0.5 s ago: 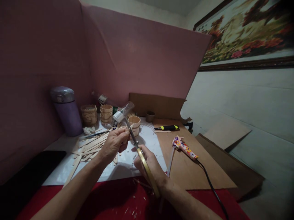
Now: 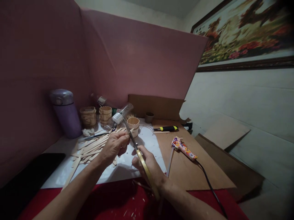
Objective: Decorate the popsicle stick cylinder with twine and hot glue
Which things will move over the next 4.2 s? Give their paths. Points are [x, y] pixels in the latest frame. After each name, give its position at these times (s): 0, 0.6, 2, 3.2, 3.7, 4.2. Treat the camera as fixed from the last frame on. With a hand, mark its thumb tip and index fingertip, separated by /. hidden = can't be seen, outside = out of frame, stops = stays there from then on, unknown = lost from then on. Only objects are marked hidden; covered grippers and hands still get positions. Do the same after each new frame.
gold-handled scissors: [138, 152] [137, 152] [174, 141] [172, 139] [170, 140] hidden
small cut popsicle stick piece: [130, 131] [128, 132] hidden hidden hidden [155, 121]
left hand: [131, 135]/[124, 145] [130, 135]/[123, 145] [147, 139]/[150, 142] unknown
right hand: [129, 158]/[133, 157] [125, 160]/[134, 159] [170, 136]/[163, 138] [167, 138]/[162, 138] [163, 140]/[160, 139] unknown

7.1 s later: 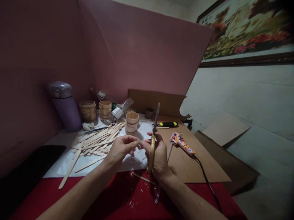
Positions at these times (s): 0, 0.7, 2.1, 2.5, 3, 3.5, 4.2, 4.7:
gold-handled scissors: [153, 136] [153, 135] [153, 135] [146, 138] [136, 148] stops
small cut popsicle stick piece: [139, 143] [140, 143] [141, 145] [133, 134] [122, 128] stops
left hand: [141, 141]/[139, 144] [143, 141]/[139, 146] [144, 143]/[139, 149] [134, 134]/[132, 140] [125, 128]/[122, 133] [125, 128]/[122, 133] [127, 130]/[124, 137] [127, 130]/[125, 136]
right hand: [141, 139]/[148, 134] [142, 139]/[148, 134] [141, 138]/[149, 133] [140, 137]/[138, 137] [135, 152]/[128, 148] [135, 152]/[127, 150] [134, 152]/[128, 151] [133, 152]/[128, 152]

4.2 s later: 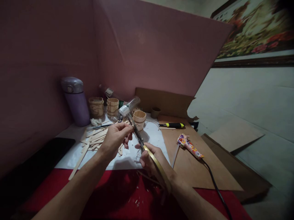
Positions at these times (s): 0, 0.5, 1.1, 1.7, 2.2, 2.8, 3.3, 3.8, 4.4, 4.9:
gold-handled scissors: [144, 147] [144, 147] [145, 147] [145, 146] [144, 148] [143, 149] [143, 148] [144, 149] [157, 139] [163, 138]
small cut popsicle stick piece: [131, 126] [132, 125] [133, 125] [133, 125] [132, 126] [132, 125] [131, 125] [133, 126] [142, 140] [146, 142]
left hand: [136, 127]/[132, 134] [136, 128]/[133, 134] [136, 126]/[134, 133] [137, 126]/[134, 134] [136, 128]/[133, 134] [137, 128]/[133, 134] [137, 127]/[132, 133] [139, 129]/[134, 134] [144, 135]/[139, 138] [145, 143]/[147, 141]
right hand: [144, 151]/[135, 149] [143, 151]/[135, 150] [144, 151]/[135, 147] [143, 151]/[136, 151] [141, 153]/[136, 152] [134, 154]/[139, 156] [135, 154]/[138, 153] [134, 155]/[140, 155] [145, 140]/[148, 140] [149, 142]/[154, 134]

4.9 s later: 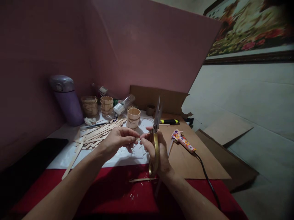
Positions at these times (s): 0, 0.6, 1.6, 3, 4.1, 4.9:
gold-handled scissors: [155, 134] [154, 133] [138, 142] [136, 144] [140, 140] [158, 132]
small cut popsicle stick piece: [139, 139] [139, 139] [125, 122] [124, 122] [124, 121] [141, 139]
left hand: [138, 139]/[140, 137] [141, 136]/[138, 141] [126, 122]/[124, 123] [126, 121]/[123, 124] [126, 122]/[123, 126] [143, 136]/[139, 141]
right hand: [142, 138]/[147, 130] [140, 137]/[147, 130] [133, 144]/[131, 145] [129, 150]/[129, 148] [136, 141]/[132, 145] [143, 135]/[150, 129]

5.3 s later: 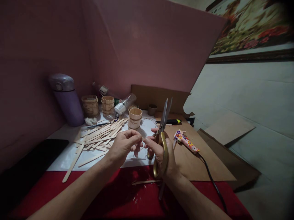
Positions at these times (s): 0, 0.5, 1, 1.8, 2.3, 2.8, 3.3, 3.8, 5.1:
gold-handled scissors: [162, 133] [161, 132] [160, 133] [164, 130] [163, 132] [163, 131] [161, 132] [142, 144] [139, 145]
small cut popsicle stick piece: [143, 139] [143, 137] [144, 138] [147, 138] [146, 141] [146, 140] [143, 137] [130, 121] [128, 125]
left hand: [144, 136]/[141, 141] [144, 132]/[142, 140] [145, 137]/[145, 140] [144, 136]/[143, 141] [148, 140]/[144, 148] [148, 140]/[145, 148] [144, 135]/[141, 142] [133, 123]/[131, 129] [132, 125]/[129, 131]
right hand: [146, 136]/[152, 131] [143, 136]/[152, 130] [147, 135]/[150, 131] [149, 135]/[155, 128] [148, 136]/[154, 129] [147, 137]/[154, 129] [152, 131]/[150, 128] [136, 150]/[133, 145] [132, 152]/[132, 147]

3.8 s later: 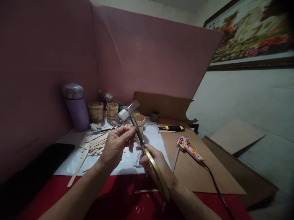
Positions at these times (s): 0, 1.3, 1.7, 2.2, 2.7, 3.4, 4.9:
gold-handled scissors: [145, 150] [143, 151] [142, 151] [143, 151] [152, 143] [156, 137] [155, 139]
small cut popsicle stick piece: [134, 128] [132, 131] [133, 131] [134, 129] [136, 131] [137, 134] [141, 136]
left hand: [137, 129]/[135, 135] [136, 131]/[133, 137] [136, 132]/[133, 138] [136, 130]/[132, 136] [140, 133]/[137, 138] [139, 135]/[137, 140] [142, 138]/[141, 143]
right hand: [140, 156]/[136, 151] [135, 158]/[135, 153] [134, 158]/[135, 155] [131, 157]/[136, 153] [146, 144]/[145, 144] [149, 139]/[153, 137] [148, 142]/[148, 137]

